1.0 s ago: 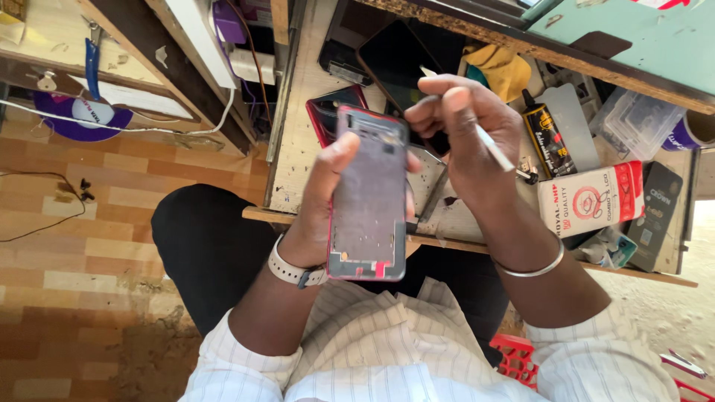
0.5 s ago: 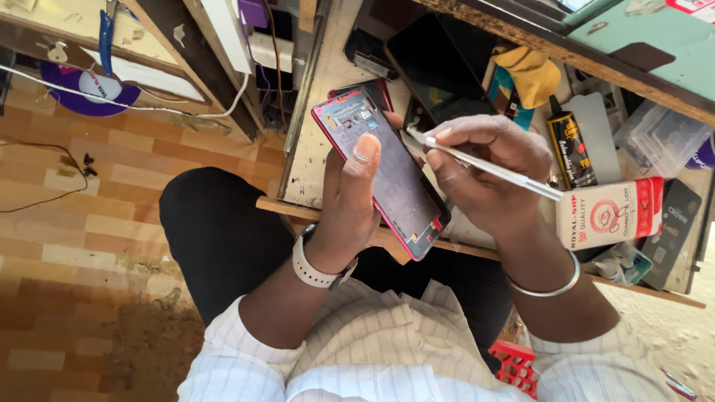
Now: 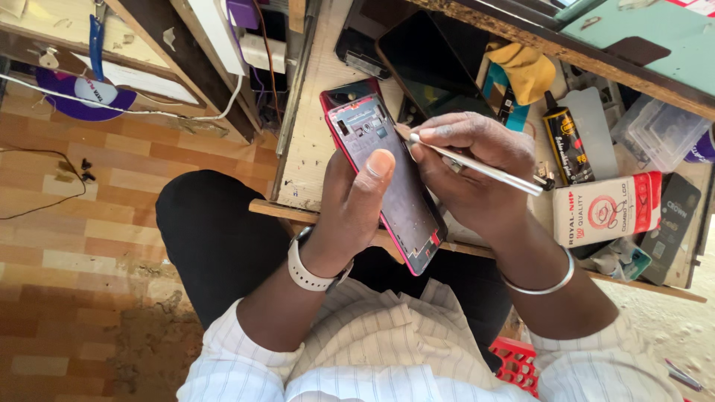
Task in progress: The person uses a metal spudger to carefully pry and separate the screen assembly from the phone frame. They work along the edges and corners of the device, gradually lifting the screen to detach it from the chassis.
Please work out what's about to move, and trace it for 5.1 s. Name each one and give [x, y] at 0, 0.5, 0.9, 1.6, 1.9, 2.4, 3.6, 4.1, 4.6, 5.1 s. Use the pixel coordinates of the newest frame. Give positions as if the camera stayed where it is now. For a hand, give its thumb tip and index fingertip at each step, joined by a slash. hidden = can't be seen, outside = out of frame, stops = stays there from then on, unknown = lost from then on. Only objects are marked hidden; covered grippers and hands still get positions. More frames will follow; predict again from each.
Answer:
red phone frame: [387, 183] [396, 187] [403, 183] [386, 178] [339, 170] [338, 167] [342, 166] [342, 168] [343, 168] [350, 175]
silver metal spudger: [469, 162] [474, 147] [470, 158] [455, 162] [483, 164] [461, 176] [463, 174] [463, 176] [464, 177] [452, 181]
left hand: [381, 154]/[404, 136] [401, 172]/[410, 139] [415, 183]/[405, 123] [386, 164]/[389, 128] [309, 174]/[347, 127] [301, 165]/[339, 119] [303, 164]/[348, 126] [300, 161]/[346, 121] [303, 166]/[345, 122] [315, 169]/[354, 124]
right hand: [414, 147]/[424, 136] [413, 145]/[424, 117] [425, 138]/[427, 128] [420, 139]/[425, 127] [446, 138]/[450, 111] [412, 166]/[423, 153] [413, 166]/[419, 156] [410, 166]/[418, 156] [410, 167]/[418, 154] [405, 173]/[408, 163]

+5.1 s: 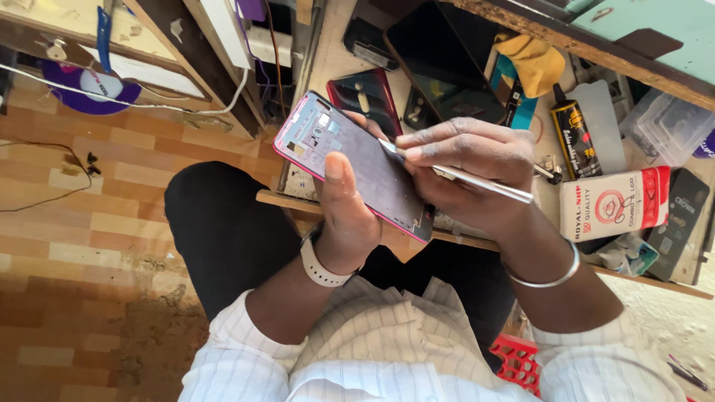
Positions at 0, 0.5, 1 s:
silver metal spudger: [458, 173] [472, 182] [431, 151]
left hand: [321, 159]/[360, 116] [318, 159]/[351, 120] [318, 143]/[360, 116]
right hand: [411, 165]/[414, 155] [420, 169]/[425, 162] [389, 146]/[391, 132]

